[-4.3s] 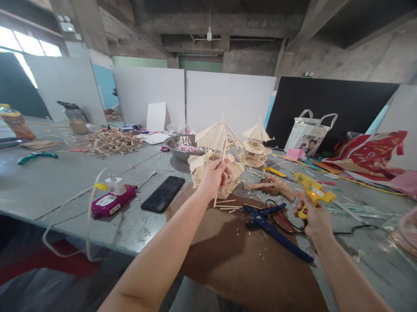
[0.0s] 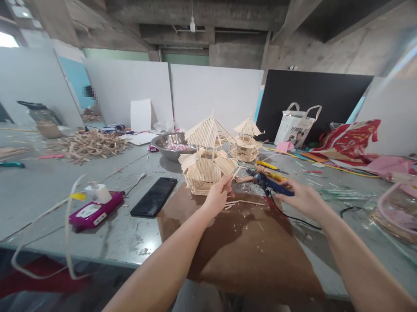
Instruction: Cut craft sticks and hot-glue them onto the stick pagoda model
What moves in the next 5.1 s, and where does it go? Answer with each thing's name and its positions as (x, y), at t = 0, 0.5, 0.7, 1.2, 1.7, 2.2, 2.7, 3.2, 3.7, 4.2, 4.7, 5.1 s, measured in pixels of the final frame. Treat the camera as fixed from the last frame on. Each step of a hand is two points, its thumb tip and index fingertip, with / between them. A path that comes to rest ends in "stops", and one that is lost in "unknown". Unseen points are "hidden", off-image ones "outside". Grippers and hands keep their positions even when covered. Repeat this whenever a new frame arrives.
blue cutting pliers: (270, 184) (273, 175) (273, 176) (278, 181) (265, 186) (260, 193) (258, 197) (257, 197) (256, 196) stops
long wooden craft stick: (226, 185) (226, 183) (229, 185) (238, 189) (231, 194) (233, 197) (234, 200) (235, 200) (235, 200) (237, 196) stops
left hand: (229, 187)/(235, 176) (229, 183)/(234, 175) (233, 185)/(237, 177) (242, 189)/(247, 182) (238, 188)/(244, 184) (239, 193)/(247, 190) (243, 197)/(248, 196) (243, 195)/(248, 200) (244, 195)/(249, 199) (243, 193)/(248, 194) (242, 192)/(243, 193) (246, 194)/(248, 198)
right hand: (276, 195)/(278, 190) (277, 189)/(271, 191) (274, 190)/(264, 185) (277, 199)/(265, 187) (270, 202)/(263, 182) (270, 210)/(256, 187) (268, 212)/(254, 190) (267, 212)/(253, 191) (267, 211)/(254, 192) (265, 210)/(255, 192) (261, 210)/(254, 194) (261, 211)/(253, 192)

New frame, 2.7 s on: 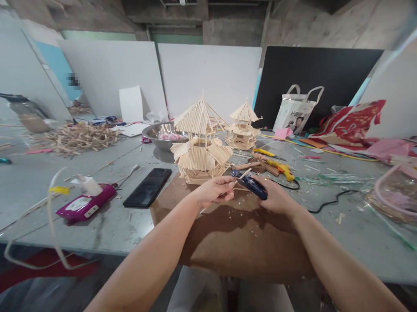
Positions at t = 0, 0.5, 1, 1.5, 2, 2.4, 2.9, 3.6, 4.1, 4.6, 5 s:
left hand: (235, 185)/(242, 185) (236, 184)/(242, 188) (236, 183)/(242, 187) (237, 182)/(242, 182) (235, 181)/(237, 181) (239, 182)/(242, 186) (237, 185)/(239, 194) (236, 182)/(238, 184) (239, 184)/(238, 194) (239, 182)/(240, 190) (237, 183)/(240, 185)
right hand: (262, 199)/(248, 178) (261, 199)/(248, 179) (261, 198)/(248, 180) (259, 198)/(250, 180) (256, 198)/(248, 182) stops

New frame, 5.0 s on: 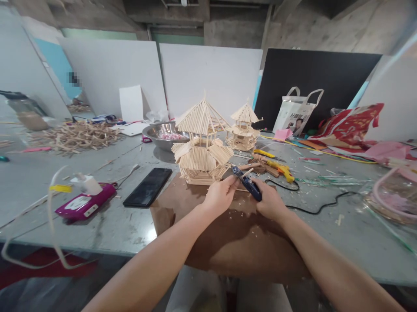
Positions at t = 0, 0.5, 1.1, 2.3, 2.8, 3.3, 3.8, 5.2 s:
blue cutting pliers: (248, 184) (249, 186) (247, 184) (250, 194) (247, 199) stops
long wooden craft stick: (231, 185) (234, 189) (231, 185) (221, 191) (223, 192) (221, 194) (221, 194) (226, 215)
left hand: (238, 183)/(240, 185) (241, 183)/(242, 192) (239, 182)/(243, 185) (239, 186)/(233, 193) (241, 190)/(233, 194) (242, 192)/(233, 196) (241, 192)/(233, 195) (242, 194)/(240, 195)
right hand: (254, 199)/(247, 181) (255, 200)/(247, 182) (254, 199)/(248, 184) (249, 191)/(250, 178) (249, 190)/(246, 181) (247, 191)/(246, 192) (247, 192)/(252, 196) (246, 195)/(240, 195)

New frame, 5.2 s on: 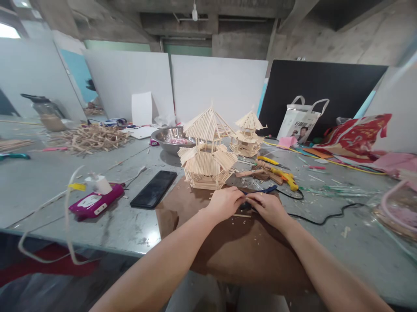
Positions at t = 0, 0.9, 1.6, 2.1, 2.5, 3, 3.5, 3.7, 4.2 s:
short wooden stick piece: (245, 197) (246, 192) (226, 165) (217, 141) (217, 138) (218, 140) (216, 139) stops
left hand: (245, 200)/(243, 200) (245, 193)/(244, 195) (230, 167)/(228, 169) (217, 141)/(217, 145) (216, 143)/(218, 145) (216, 144)/(217, 145) (215, 141)/(217, 142) stops

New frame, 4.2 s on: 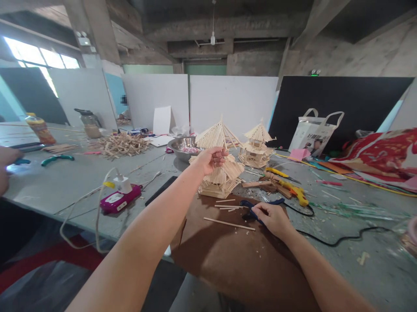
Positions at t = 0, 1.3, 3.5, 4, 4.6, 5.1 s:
yellow hot glue gun: (295, 192) (295, 192) (302, 165) (291, 148) (245, 146) (245, 146)
short wooden stick piece: (224, 148) (224, 148) (238, 188) (238, 188) (235, 184) (235, 184)
left hand: (222, 150)/(225, 151) (223, 150)/(224, 151) (237, 191)/(237, 196) (236, 190)/(237, 196) (233, 188)/(235, 192) (233, 188)/(234, 194)
right hand: (254, 209)/(254, 215) (255, 209)/(254, 215) (298, 173)/(303, 176) (282, 160)/(284, 160) (240, 157)/(244, 157) (241, 157)/(243, 159)

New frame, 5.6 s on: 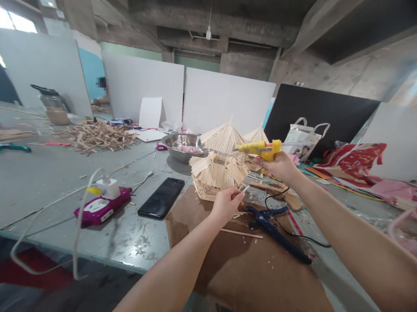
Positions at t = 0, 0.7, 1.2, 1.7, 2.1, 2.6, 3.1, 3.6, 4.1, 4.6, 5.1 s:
yellow hot glue gun: (261, 149) (260, 146) (287, 173) (289, 192) (289, 193) (288, 193) (287, 193) (287, 194) (287, 194) (287, 194) (292, 191)
short wooden stick piece: (244, 190) (244, 190) (234, 166) (234, 153) (234, 151) (234, 150) (235, 150) (235, 149) (235, 149) (236, 149) hidden
left hand: (243, 194)/(243, 199) (243, 193)/(243, 198) (236, 168)/(236, 173) (236, 157)/(235, 162) (235, 156)/(235, 160) (236, 154)/(235, 159) (237, 153)/(235, 157) (232, 154)/(235, 156) (235, 154)/(234, 156) (235, 152)/(234, 155) (246, 198)/(243, 201)
right hand: (256, 161)/(257, 163) (255, 158)/(259, 161) (276, 182)/(278, 188) (279, 198)/(281, 201) (279, 200)/(282, 201) (277, 202)/(280, 203) (277, 202)/(279, 204) (276, 202)/(279, 203) (277, 202)/(280, 203) (277, 203)/(279, 203) (283, 195)/(283, 197)

